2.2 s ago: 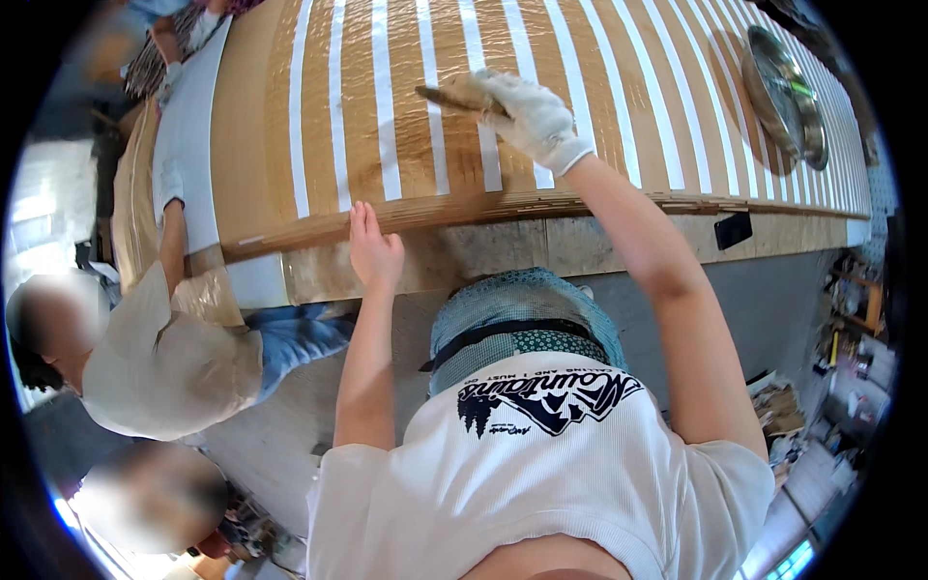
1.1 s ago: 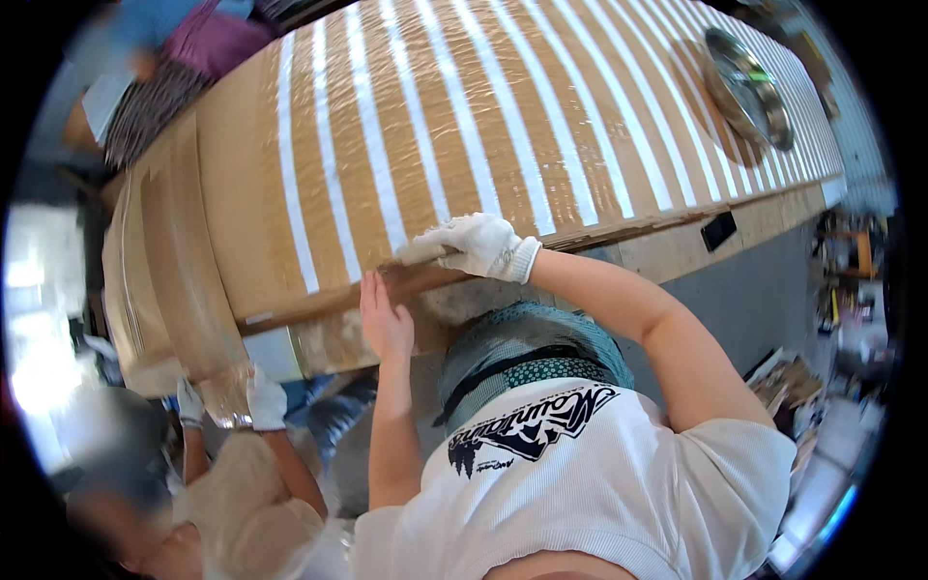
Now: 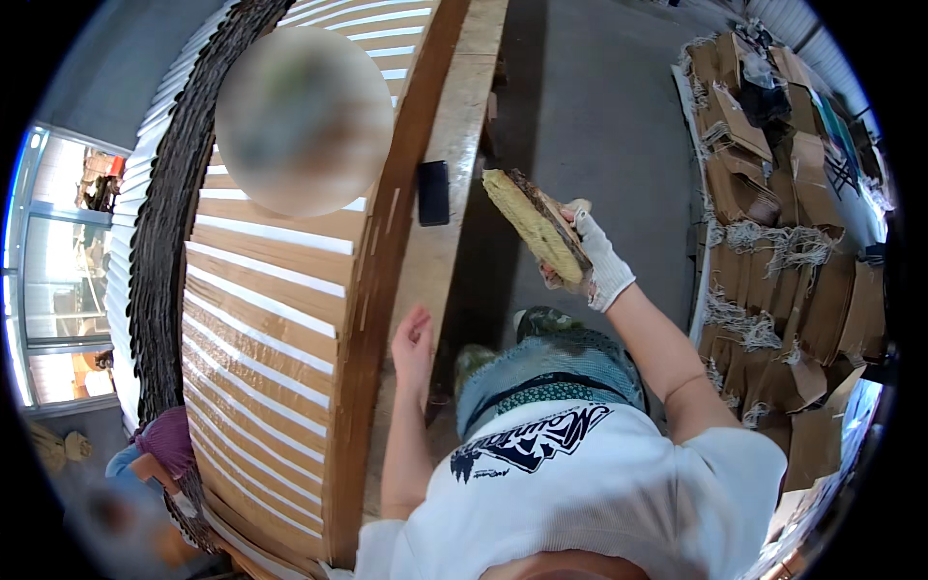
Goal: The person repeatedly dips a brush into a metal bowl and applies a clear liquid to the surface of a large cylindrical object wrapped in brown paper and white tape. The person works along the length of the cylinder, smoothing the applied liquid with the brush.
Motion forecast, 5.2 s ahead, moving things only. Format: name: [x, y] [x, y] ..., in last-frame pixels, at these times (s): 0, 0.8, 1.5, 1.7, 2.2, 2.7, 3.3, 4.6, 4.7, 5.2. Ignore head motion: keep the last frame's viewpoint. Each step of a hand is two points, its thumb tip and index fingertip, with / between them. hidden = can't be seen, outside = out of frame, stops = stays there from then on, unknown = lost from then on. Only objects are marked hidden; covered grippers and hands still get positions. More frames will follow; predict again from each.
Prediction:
wide wooden-handled brush: [539, 226] [511, 34] [317, 67] [324, 53] outside outside outside [271, 122] [266, 152] [262, 260]
large metal bowl with ladle: [287, 114] [287, 114] [294, 117] [297, 106] outside outside stops
left hand: [430, 325]/[420, 305] [389, 144]/[395, 138] [242, 246]/[257, 234] [243, 233]/[259, 223] [321, 55]/[327, 54] [346, 3]/[352, 4] [437, 24]/[431, 22] [636, 232]/[643, 209] [629, 265]/[635, 242] [483, 359]/[470, 369]
right hand: [568, 207]/[542, 217] [519, 12]/[501, 39] [317, 49]/[312, 61] [328, 36]/[320, 48] outside outside outside [263, 101]/[270, 106] [257, 133]/[265, 138] [246, 249]/[251, 251]

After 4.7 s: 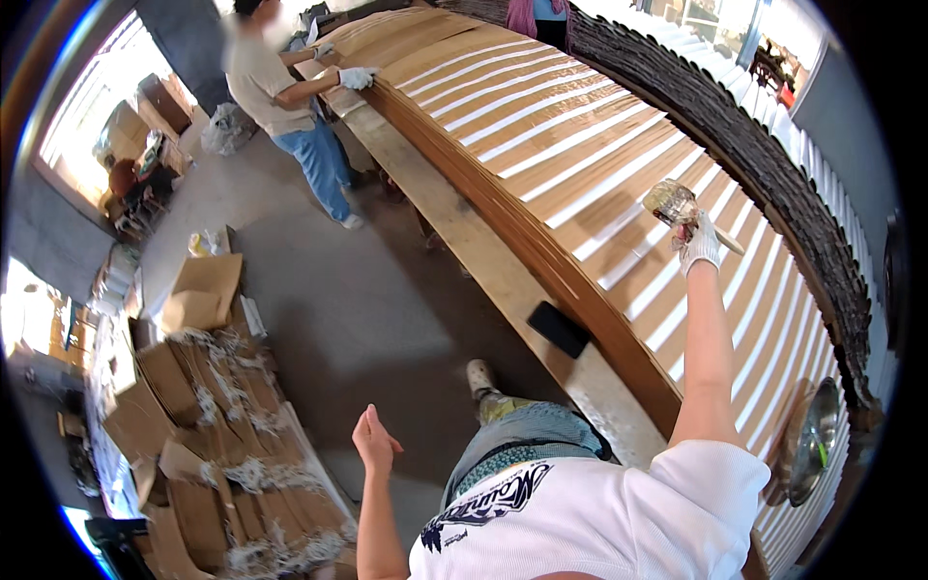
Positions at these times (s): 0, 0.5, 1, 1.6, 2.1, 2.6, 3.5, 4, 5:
wide wooden-handled brush: [677, 207] [582, 156] [566, 130] [621, 106] [562, 126] [533, 133] [560, 163] [593, 155] [553, 175]
left hand: [370, 408]/[381, 430] [401, 265]/[404, 253] [466, 192]/[486, 177] [447, 203]/[472, 198] [449, 198]/[479, 191] [453, 172]/[466, 156] [479, 183]/[460, 173] [478, 198]/[456, 166] [478, 194]/[452, 162]
right hand: [698, 208]/[690, 213] [595, 146]/[597, 152] [575, 133]/[583, 133] [625, 112]/[635, 107] [574, 135]/[572, 121] [538, 148]/[538, 135] [560, 179]/[563, 174] [603, 162]/[613, 162] [559, 181]/[563, 170]

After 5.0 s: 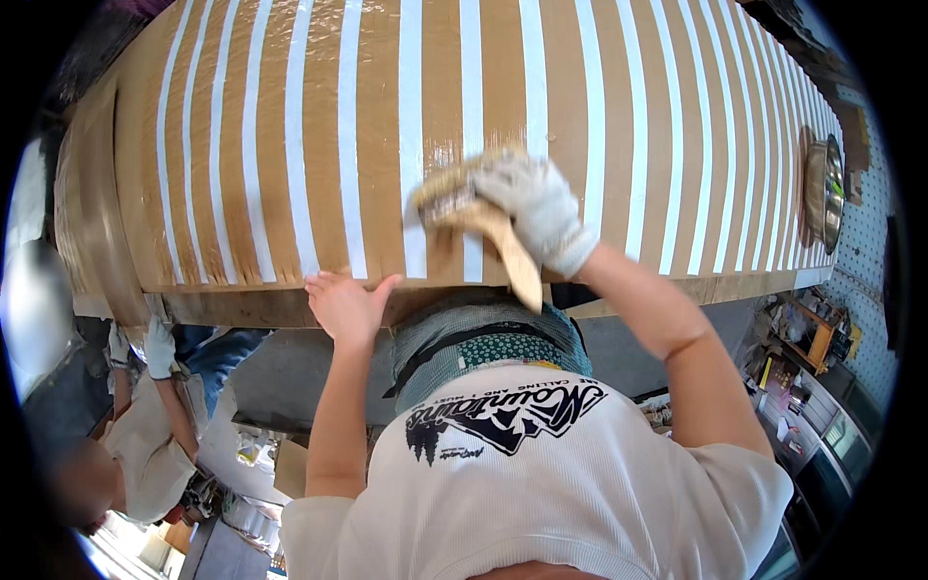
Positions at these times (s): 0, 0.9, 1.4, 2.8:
wide wooden-handled brush: [473, 203] [551, 160] [549, 68] [581, 203]
left hand: [396, 279]/[322, 274] [400, 269]/[344, 272] [409, 283]/[322, 276] [406, 274]/[329, 271]
right hand: [489, 203]/[478, 179] [574, 180]/[575, 165] [579, 79]/[592, 60] [597, 222]/[593, 204]

